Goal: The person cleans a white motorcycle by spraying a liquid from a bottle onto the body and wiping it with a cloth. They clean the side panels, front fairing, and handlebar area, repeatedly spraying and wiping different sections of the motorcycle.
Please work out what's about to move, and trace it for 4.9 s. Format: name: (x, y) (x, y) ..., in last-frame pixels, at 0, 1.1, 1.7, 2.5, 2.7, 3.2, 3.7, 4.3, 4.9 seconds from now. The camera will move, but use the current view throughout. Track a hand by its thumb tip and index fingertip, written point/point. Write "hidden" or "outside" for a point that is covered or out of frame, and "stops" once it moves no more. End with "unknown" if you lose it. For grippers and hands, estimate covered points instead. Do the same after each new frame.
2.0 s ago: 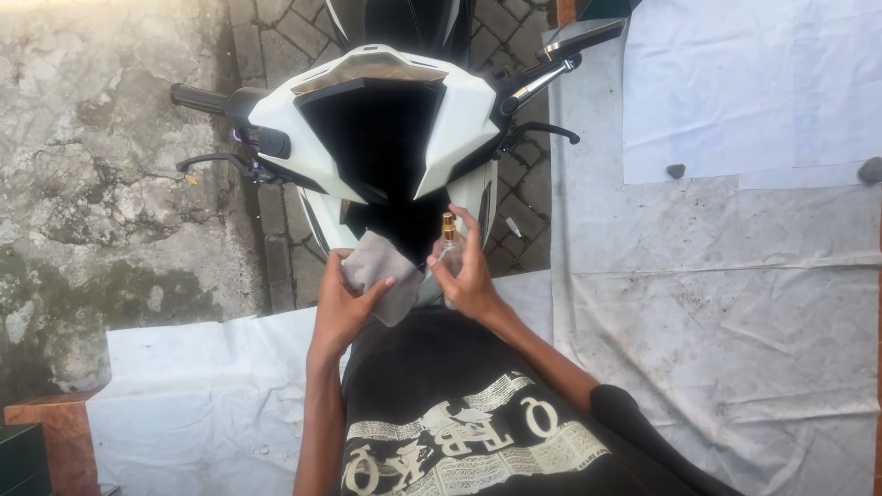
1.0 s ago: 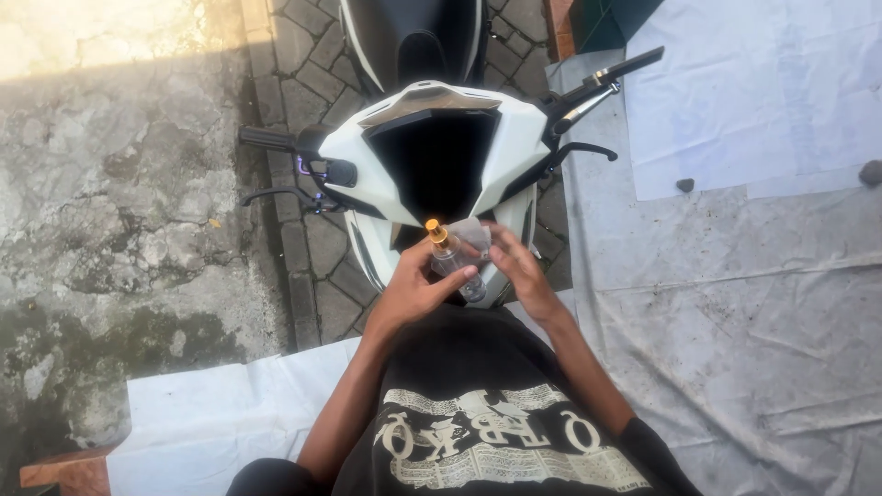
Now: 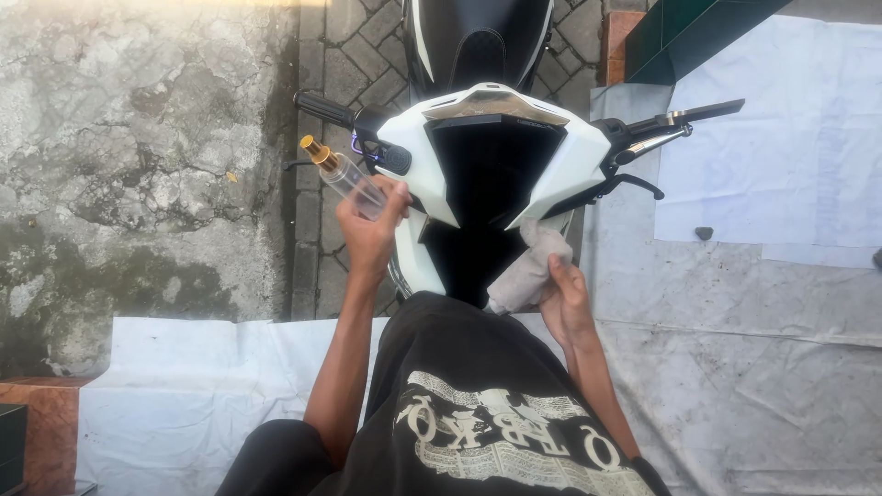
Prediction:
clear spray bottle with gold nozzle: (347, 180) (487, 41) (496, 53) (506, 56) stops
gray cleaning cloth: (529, 270) (596, 241) (586, 134) (583, 160) (580, 183) (584, 213) (582, 194) (545, 227) (567, 191)
left hand: (405, 183)/(402, 202) (515, 55)/(499, 48) (516, 61)/(507, 52) (516, 76)/(511, 67) (513, 79)/(507, 71) (517, 76)/(512, 68) (513, 75)/(511, 61) (511, 78)/(502, 76) (511, 77)/(509, 70)
right hand: (554, 256)/(533, 249) (577, 248)/(561, 267) (565, 143)/(580, 131) (567, 198)/(564, 208) (569, 224)/(561, 224) (589, 247)/(584, 250) (549, 204)/(560, 197) (535, 237)/(533, 235) (576, 208)/(567, 210)

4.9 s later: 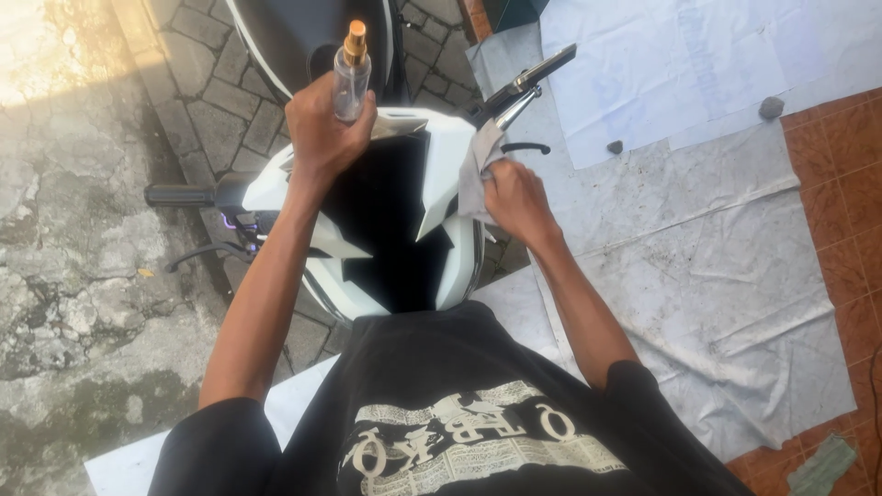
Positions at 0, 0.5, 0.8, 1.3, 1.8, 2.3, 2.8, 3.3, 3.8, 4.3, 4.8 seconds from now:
gray cleaning cloth: (480, 168) (520, 149) (502, 119) (481, 132) (473, 129) (477, 117) (475, 146) (472, 213) (521, 102) (502, 137) (503, 126)
left hand: (370, 93)/(365, 87) (367, 97)/(359, 92) (367, 97)/(360, 88) (371, 100)/(362, 85) (371, 97)/(363, 84) (371, 101)/(362, 85) (363, 102)/(355, 89) (370, 94)/(344, 112) stops
right hand: (494, 181)/(487, 185) (542, 155)/(517, 126) (496, 132)/(480, 112) (505, 133)/(502, 122) (492, 115)/(503, 118) (505, 115)/(504, 110) (495, 154)/(473, 133) (478, 204)/(471, 218) (494, 115)/(512, 91) (497, 159)/(488, 147) (526, 123)/(515, 126)

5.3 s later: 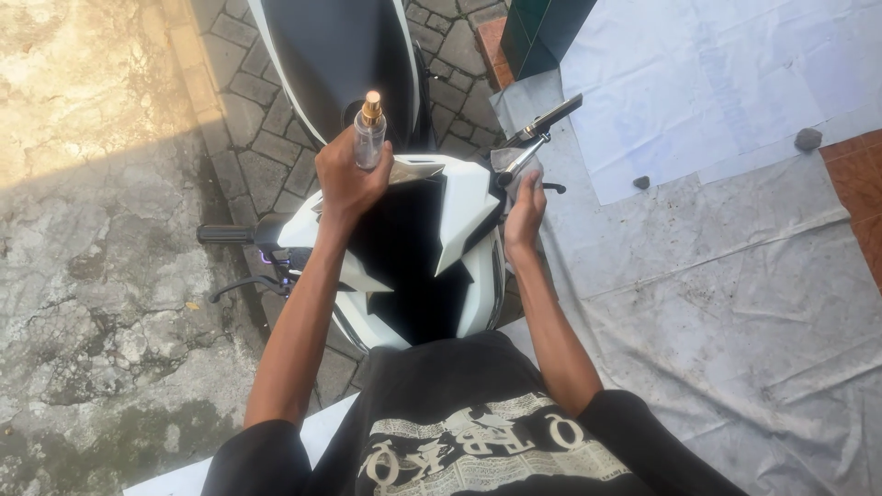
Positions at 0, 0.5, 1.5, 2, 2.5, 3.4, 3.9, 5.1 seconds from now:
gray cleaning cloth: (515, 172) (527, 185) (520, 165) (518, 169) (535, 164) (529, 148) (557, 138) (586, 143)
right hand: (536, 173)/(530, 165) (557, 168)/(531, 164) (541, 148)/(524, 141) (527, 159)/(528, 140) (557, 147)/(553, 139) (559, 145)/(558, 139) (566, 142)/(553, 129) (631, 128)/(604, 124)

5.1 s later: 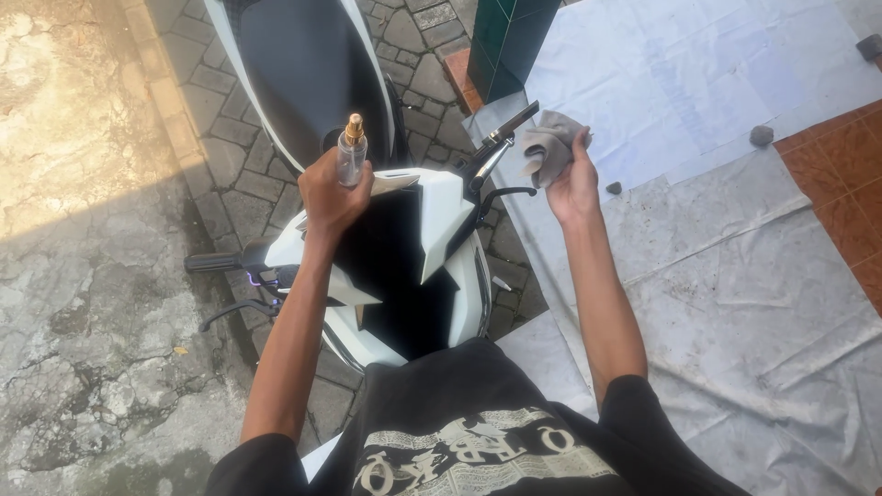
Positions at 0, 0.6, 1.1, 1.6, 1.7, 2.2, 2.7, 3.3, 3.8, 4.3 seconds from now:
gray cleaning cloth: (549, 146) (578, 137) (507, 137) (518, 124) (547, 109) (523, 109) (523, 122) (483, 147) (544, 112) (511, 128)
left hand: (373, 157)/(357, 167) (372, 160)/(357, 171) (368, 163)/(361, 157) (369, 158)/(361, 150) (371, 160)/(363, 154) (374, 156)/(358, 167) (372, 156)/(356, 167) (374, 159)/(358, 166) stops
right hand: (587, 129)/(563, 127) (595, 122)/(606, 123) (485, 167)/(482, 121) (502, 151)/(492, 111) (523, 122)/(523, 87) (527, 118)/(532, 82) (557, 116)/(541, 110) (510, 130)/(484, 127) (512, 121)/(506, 92) (491, 141)/(486, 148)

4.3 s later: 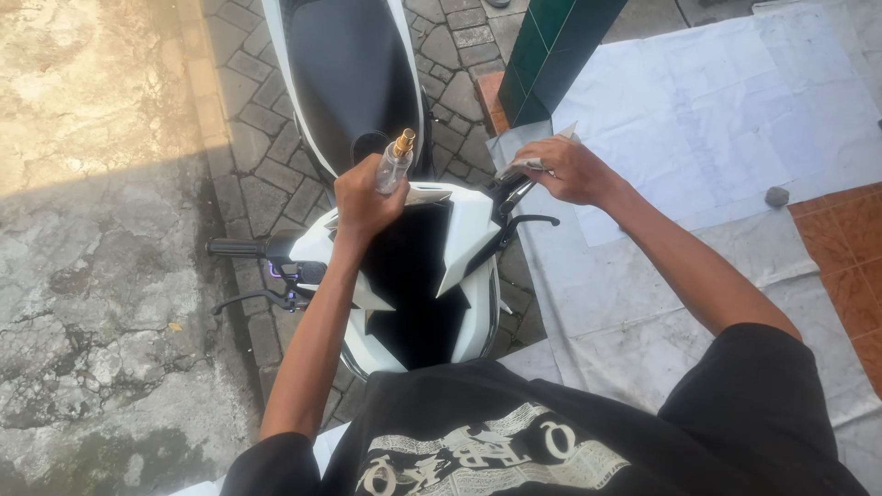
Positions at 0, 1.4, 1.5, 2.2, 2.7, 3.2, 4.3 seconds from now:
gray cleaning cloth: (543, 157) (543, 220) (534, 225) (519, 234) (540, 220) (555, 226) (544, 243)
right hand: (522, 167)/(516, 173) (517, 223)/(522, 200) (508, 238)/(515, 216) (505, 235)/(502, 212) (537, 209)/(538, 200) (582, 216)/(558, 216) (573, 235)/(554, 239)

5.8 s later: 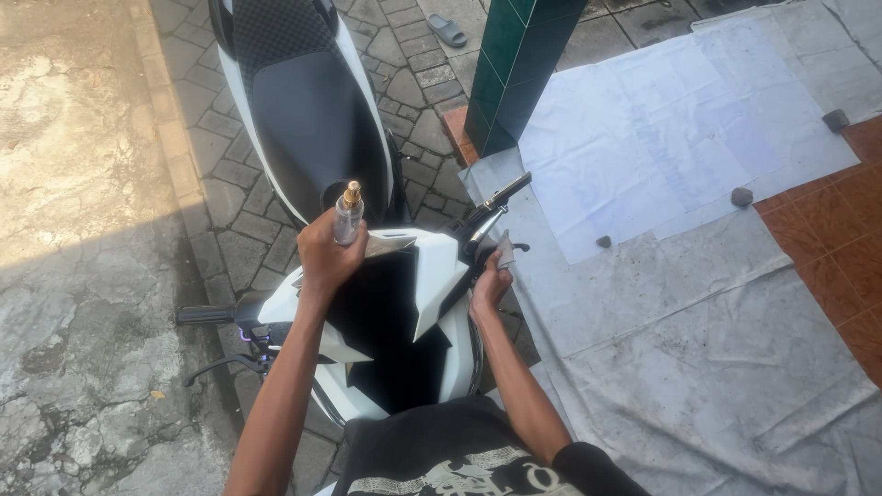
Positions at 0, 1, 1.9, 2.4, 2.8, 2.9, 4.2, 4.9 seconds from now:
gray cleaning cloth: (504, 254) (481, 289) (492, 226) (504, 243) (473, 207) (473, 217) (485, 203) (505, 210)
right hand: (499, 253)/(485, 264) (480, 300)/(471, 296) (483, 222)/(472, 231) (516, 232)/(508, 233) (492, 221)/(483, 234) (489, 236)/(479, 247) (520, 189)/(506, 191) (527, 195)/(512, 197)

